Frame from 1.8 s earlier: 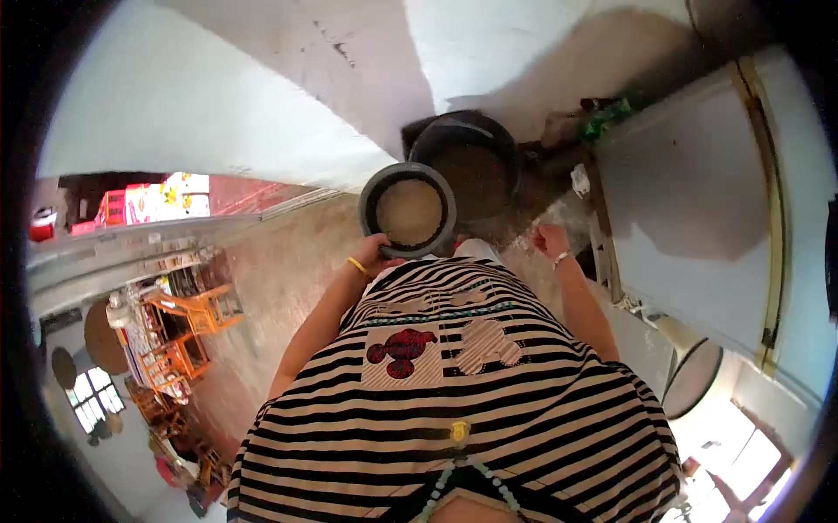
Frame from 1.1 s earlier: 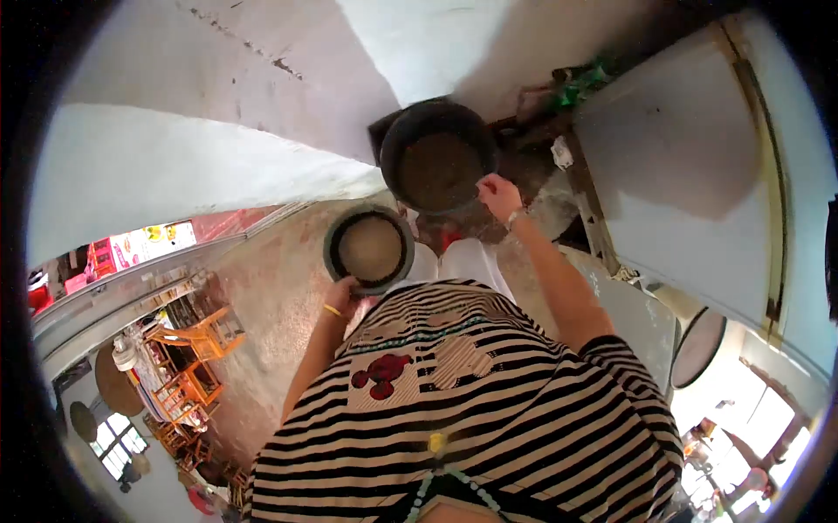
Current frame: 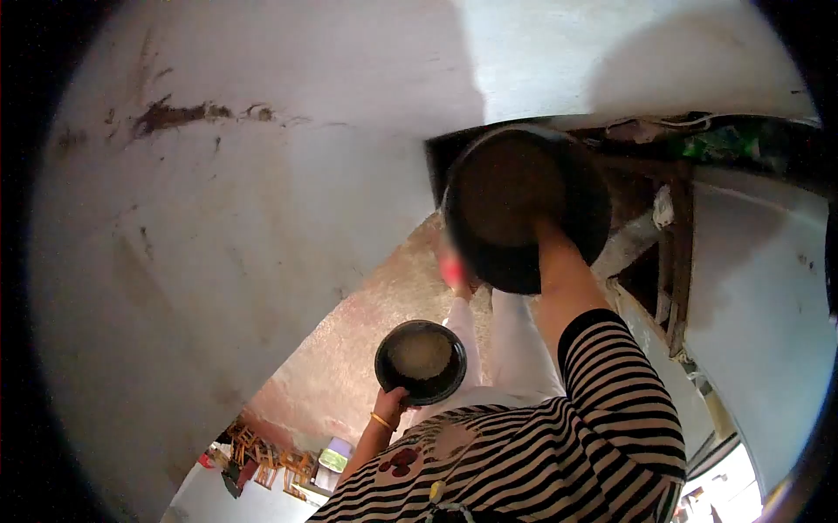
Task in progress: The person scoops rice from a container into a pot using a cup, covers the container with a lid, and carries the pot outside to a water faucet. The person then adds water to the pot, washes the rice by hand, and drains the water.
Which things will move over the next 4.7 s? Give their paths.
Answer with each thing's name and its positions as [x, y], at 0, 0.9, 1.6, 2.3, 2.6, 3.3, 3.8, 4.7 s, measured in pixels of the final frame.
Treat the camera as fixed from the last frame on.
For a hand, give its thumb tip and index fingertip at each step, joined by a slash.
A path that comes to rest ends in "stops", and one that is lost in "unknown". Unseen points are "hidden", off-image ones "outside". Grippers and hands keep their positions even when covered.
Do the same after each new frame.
gray rice cooker pot: [420, 362] [421, 362] [462, 332] [473, 335] [472, 340] [433, 333] [384, 302] [378, 329]
small clear plastic cup: hidden [534, 270] [501, 426] [483, 412] [489, 426] [498, 291] hidden hidden
large round lid: [714, 456] [714, 456] [714, 456] [714, 456] [714, 456] [714, 456] [714, 456] [696, 469]
left hand: [403, 389]/[407, 378] [396, 398]/[402, 379] [433, 370]/[432, 344] [448, 367]/[448, 344] [445, 372]/[446, 345] [411, 367]/[419, 354] [376, 336]/[382, 330] [364, 360]/[369, 354]
right hand: [529, 206]/[529, 204] [561, 317]/[564, 312] [525, 450]/[526, 447] [511, 436]/[502, 428] [520, 446]/[515, 452] [563, 339]/[559, 313] [673, 396]/[663, 399] [672, 460]/[669, 454]

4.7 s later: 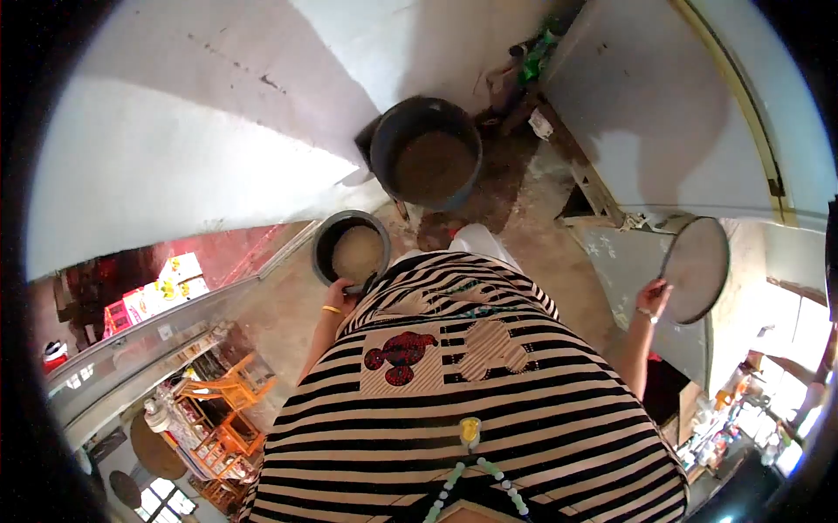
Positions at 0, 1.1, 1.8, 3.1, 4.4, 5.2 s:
gray rice cooker pot: [351, 251] [331, 353] [317, 352] [307, 447] [371, 482] outside
large round lid: [694, 271] [422, 152] [401, 174] [401, 174] hidden hidden
left hand: [347, 281]/[350, 277] [346, 372]/[346, 373] [338, 372]/[340, 369] [333, 456]/[332, 451] [383, 492]/[382, 478] outside
right hand: [671, 287]/[663, 284] [451, 181]/[454, 186] [452, 194]/[452, 206] [387, 258]/[389, 252] [272, 378]/[275, 376] [318, 432]/[320, 431]

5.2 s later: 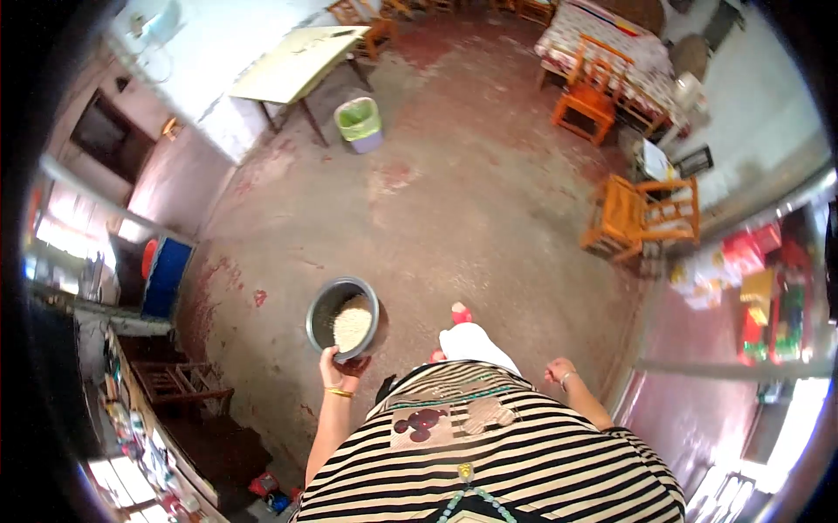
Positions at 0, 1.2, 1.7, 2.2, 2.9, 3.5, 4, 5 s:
gray rice cooker pot: [344, 319] [238, 274] [198, 221] [176, 207] [147, 196] [143, 157] [143, 169] [132, 167]
left hand: [334, 347]/[347, 339] [234, 285]/[246, 289] [196, 232]/[204, 229] [174, 215]/[180, 218] [146, 203]/[149, 204] [140, 163]/[144, 163] [139, 172]/[144, 175] [129, 170]/[133, 169]
right hand: [547, 366]/[546, 372] [417, 215]/[420, 219] [325, 189]/[329, 188] [272, 151]/[276, 151] [225, 168]/[229, 168] [235, 144]/[237, 145] [209, 139]/[209, 140] [196, 141]/[197, 140]

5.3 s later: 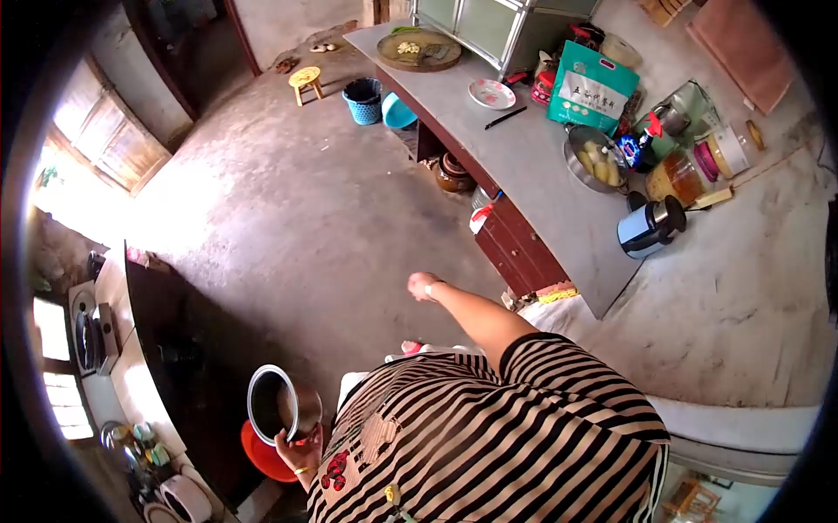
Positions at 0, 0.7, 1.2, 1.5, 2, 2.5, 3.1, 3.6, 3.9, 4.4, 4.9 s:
gray rice cooker pot: [281, 407] [173, 236] [169, 167] [146, 160] [133, 167] [118, 159] [105, 158] [92, 173] [93, 174] [79, 192] [75, 203]
left hand: [281, 431]/[291, 420] [169, 265]/[172, 264] [160, 185]/[163, 184] [141, 173]/[146, 169] [129, 179]/[132, 178] [115, 167]/[117, 167] [103, 166]/[104, 165] [89, 177]/[93, 176] [92, 177]/[88, 187] [78, 192]/[81, 193] [74, 206]/[76, 208]
right hand: [412, 287]/[413, 291] [376, 262]/[376, 264] [319, 190]/[320, 192] [279, 137]/[280, 138] [219, 148]/[220, 150] [200, 144]/[201, 145] [159, 130]/[160, 131] [143, 146]/[144, 147] [143, 142]/[143, 142] [115, 157]/[116, 157] [111, 165]/[112, 165]

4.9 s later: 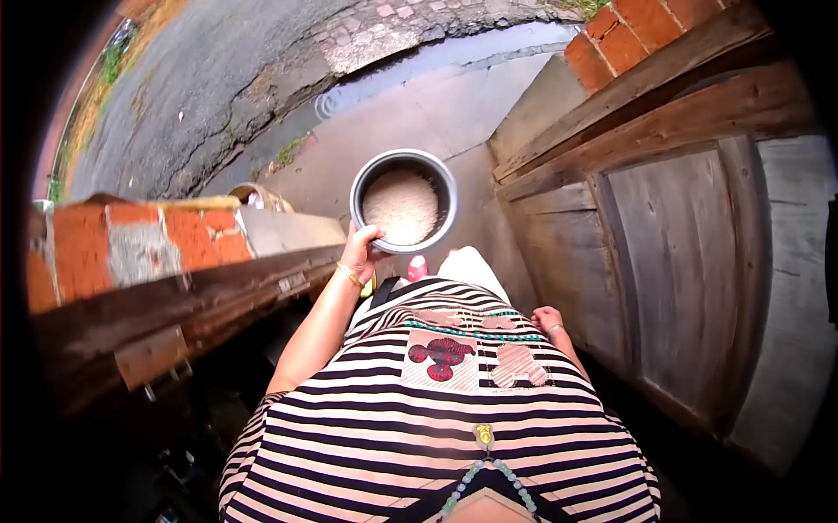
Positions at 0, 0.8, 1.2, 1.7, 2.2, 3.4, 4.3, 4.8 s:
gray rice cooker pot: [403, 201] [385, 67] [419, 10] [487, 8] [524, 36] [559, 52] [554, 50] [556, 46]
left hand: [379, 230]/[380, 221] [372, 74]/[377, 88] [404, 11]/[401, 17] [469, 6]/[469, 10] [511, 28]/[503, 29] [544, 44]/[543, 47] [540, 40]/[537, 42] [541, 38]/[540, 40]
right hand: [535, 309]/[533, 312] [515, 96]/[515, 99] [521, 131]/[519, 134] [514, 41]/[517, 43] [570, 14]/[585, 13] [573, 30]/[573, 26] stops

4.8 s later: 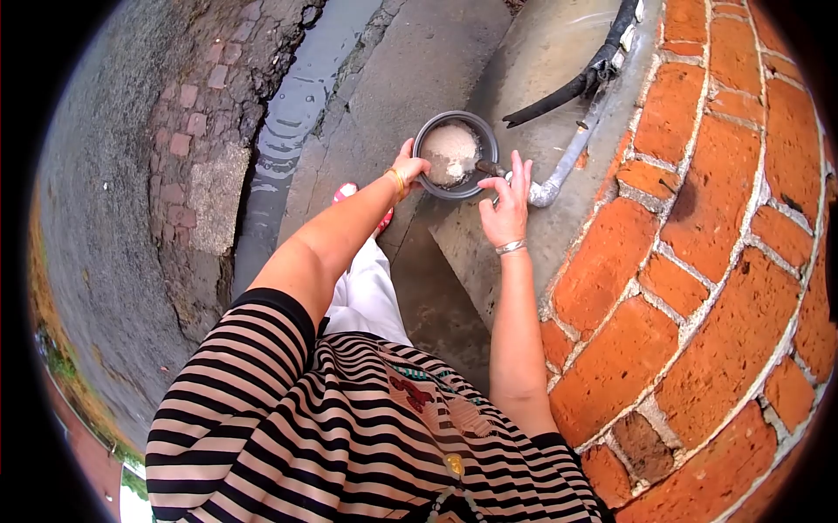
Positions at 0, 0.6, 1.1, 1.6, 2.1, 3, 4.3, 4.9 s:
gray rice cooker pot: [454, 154] [456, 171] [432, 177] [411, 222] [415, 239] [415, 232] [348, 255] [318, 283]
left hand: [427, 171]/[418, 141] [428, 183]/[414, 152] [407, 189]/[391, 160] [369, 240]/[367, 194] [371, 266]/[359, 214] [369, 278]/[342, 215] [312, 301]/[286, 244] [286, 327]/[263, 262]
right hand: [491, 199]/[487, 187] [484, 201]/[493, 180] [477, 152]/[483, 144] [380, 224]/[371, 212] [368, 255]/[380, 226] [380, 227]/[385, 198] [333, 240]/[354, 185] [279, 270]/[293, 259]

